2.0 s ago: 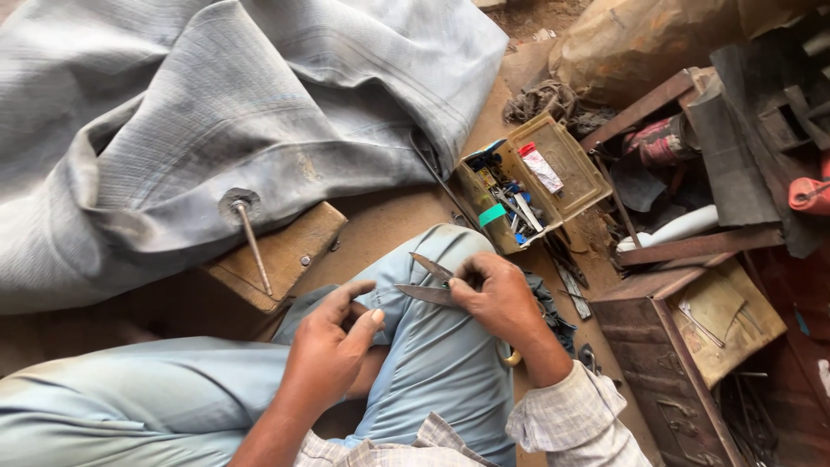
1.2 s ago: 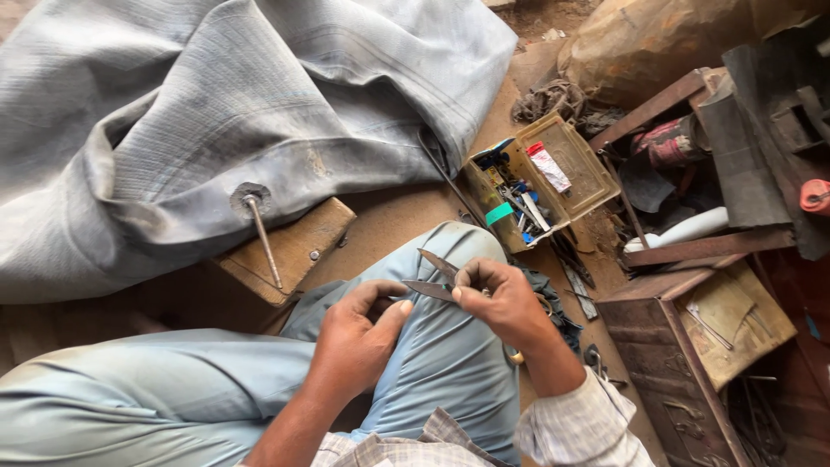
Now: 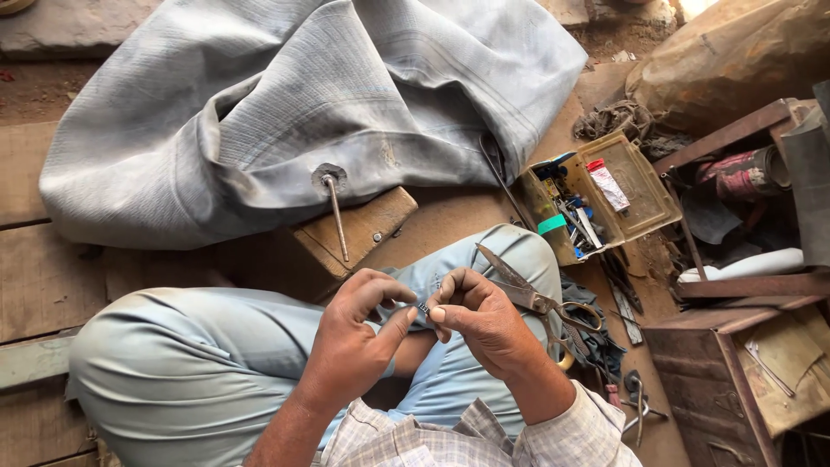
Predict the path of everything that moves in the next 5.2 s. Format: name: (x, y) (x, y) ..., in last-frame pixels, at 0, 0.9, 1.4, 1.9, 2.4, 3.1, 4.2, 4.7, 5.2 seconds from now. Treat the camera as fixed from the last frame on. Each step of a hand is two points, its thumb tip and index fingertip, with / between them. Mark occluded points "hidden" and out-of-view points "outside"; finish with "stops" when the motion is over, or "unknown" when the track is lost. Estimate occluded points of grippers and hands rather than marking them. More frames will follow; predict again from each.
thin black rubber strip: (423, 307) (408, 301) (414, 298) (404, 291) (391, 258) (403, 194) (335, 171) stops
left hand: (413, 314)/(411, 302) (391, 304)/(391, 305) (392, 308)/(389, 316) (364, 300)/(362, 306) (354, 262)/(352, 269) (329, 180)/(322, 165) (329, 193)/(326, 171) (319, 188)/(327, 171) (323, 185)/(325, 173)
right hand: (437, 311)/(444, 294) (427, 306)/(423, 302) (433, 297)/(433, 294) (443, 282)/(442, 278) (427, 251)/(423, 246) (416, 199)/(413, 196) (340, 159)/(345, 166) stops

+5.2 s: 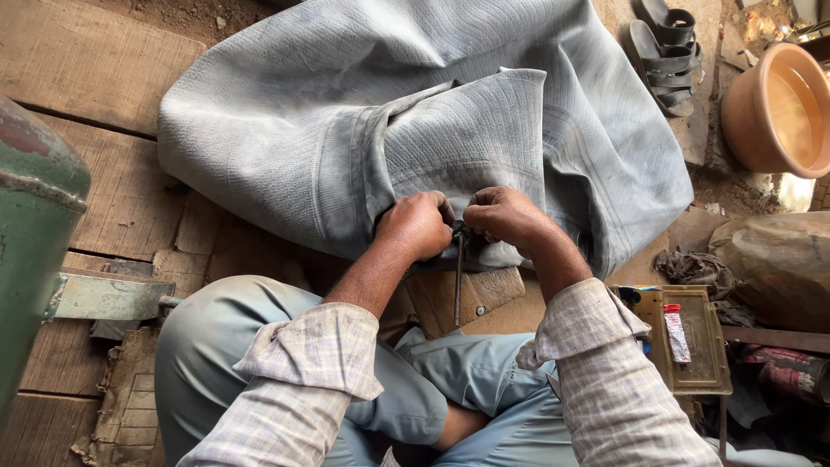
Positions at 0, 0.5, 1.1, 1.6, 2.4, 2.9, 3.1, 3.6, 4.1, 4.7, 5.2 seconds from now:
thin black rubber strip: (458, 227) (456, 226) (455, 226) (455, 227) (488, 231) (480, 235) (475, 234) (474, 238) (475, 240) (474, 240) (458, 254)
left hand: (444, 237)/(447, 222) (448, 232)/(444, 226) (440, 231)/(446, 225) (444, 230)/(445, 223) (449, 235)/(444, 226) (446, 235)/(448, 230) (439, 228)/(443, 227) (438, 228)/(439, 230) (447, 231)/(438, 231) (446, 232)/(435, 232) (437, 223)/(427, 228)
right hand: (467, 218)/(467, 225) (466, 218)/(466, 223) (463, 219)/(465, 226) (461, 217)/(464, 223) (517, 228)/(514, 232) (508, 236)/(505, 236) (501, 234)/(497, 236) (503, 239)/(499, 243) (504, 239)/(499, 244) (503, 243)/(498, 246) (484, 276)/(478, 278)

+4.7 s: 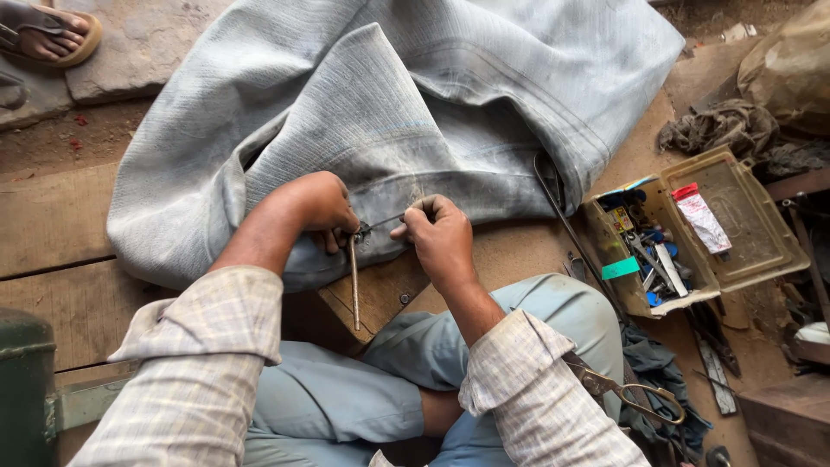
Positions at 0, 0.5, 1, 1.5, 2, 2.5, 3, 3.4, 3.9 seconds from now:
large metal scissors: (593, 381) (593, 381) (593, 381) (593, 381) (593, 381) (593, 381) (593, 381) (565, 376) (461, 272)
thin black rubber strip: (384, 222) (378, 241) (376, 249) (372, 245) (362, 256) (358, 254) hidden hidden hidden
left hand: (355, 227)/(348, 230) (354, 219)/(351, 227) (361, 228)/(352, 232) (344, 254)/(333, 237) (344, 260)/(345, 253) (351, 266)/(349, 265) (349, 265)/(346, 266) (353, 268)/(349, 272) (345, 261)/(338, 262)
right hand: (411, 211)/(408, 216) (399, 253)/(398, 256) (390, 261)/(388, 265) (388, 260)/(386, 263) (374, 279)/(369, 281) (361, 282)/(356, 283) (364, 296)/(362, 284) (529, 382)/(549, 330) (432, 253)/(438, 242)

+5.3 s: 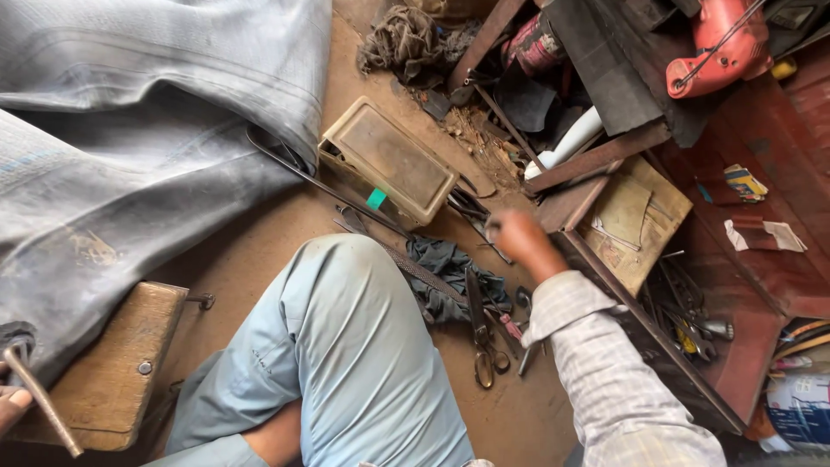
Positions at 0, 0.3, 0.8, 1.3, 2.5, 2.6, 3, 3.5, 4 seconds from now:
small thin metal tool: (490, 239) (399, 251) (60, 295) (47, 336) (39, 348) (39, 348) (41, 339) (37, 346) (28, 361)
right hand: (489, 228)/(489, 219) (489, 216)/(490, 211) (72, 309)/(58, 306) (51, 335)/(41, 336) (40, 345)/(41, 339) (39, 345)/(41, 339) (43, 333)/(48, 331) (40, 339)/(44, 335) (31, 359)/(35, 350)

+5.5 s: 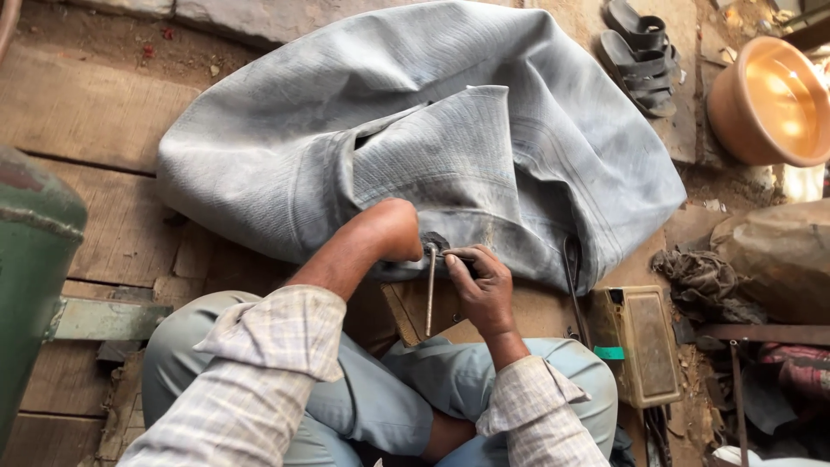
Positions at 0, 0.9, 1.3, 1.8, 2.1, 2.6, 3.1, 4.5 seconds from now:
thin black rubber strip: (438, 253) (459, 251) (442, 244) (437, 248) (438, 247) (438, 247) (440, 247) (449, 246)
left hand: (410, 255)/(400, 248) (419, 251)/(411, 244) (420, 251)/(415, 244) (428, 247)/(419, 239) (432, 245)/(421, 234) (436, 243)/(425, 233) (437, 234)/(429, 226) (454, 236)/(434, 229)
right hand: (449, 257)/(446, 254) (474, 247)/(472, 246) (449, 243)/(453, 239) (439, 249)/(442, 243) (439, 248)/(440, 241) (440, 249)/(441, 241) (441, 248)/(444, 241) (451, 247)/(454, 242)

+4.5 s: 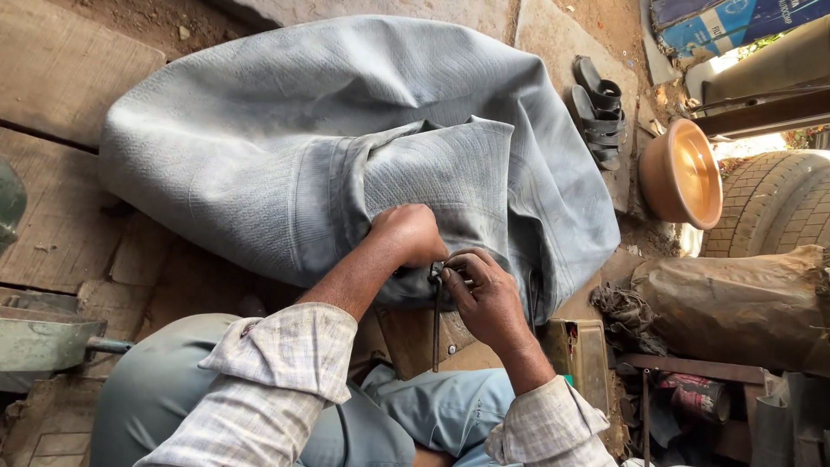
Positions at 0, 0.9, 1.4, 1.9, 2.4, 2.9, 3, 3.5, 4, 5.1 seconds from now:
thin black rubber strip: (438, 269) (433, 270) (435, 269) (436, 268) (433, 267) (434, 269) (434, 266) (439, 262) (437, 251) (436, 260)
left hand: (442, 259)/(419, 247) (431, 249)/(422, 245) (437, 250)/(422, 242) (442, 249)/(423, 241) (440, 247)/(425, 243) (440, 252)/(425, 244) (444, 252)/(425, 240) (441, 247)/(423, 240) (418, 264)/(416, 247) (415, 267)/(399, 244)
right hand: (446, 272)/(448, 267) (439, 279)/(440, 272) (443, 271)/(444, 266) (444, 269)/(445, 264) (444, 268)/(444, 262) (460, 262)/(459, 252) (439, 266)/(448, 256) (447, 250)/(448, 249) (444, 238)/(444, 243) (453, 253)/(450, 258)

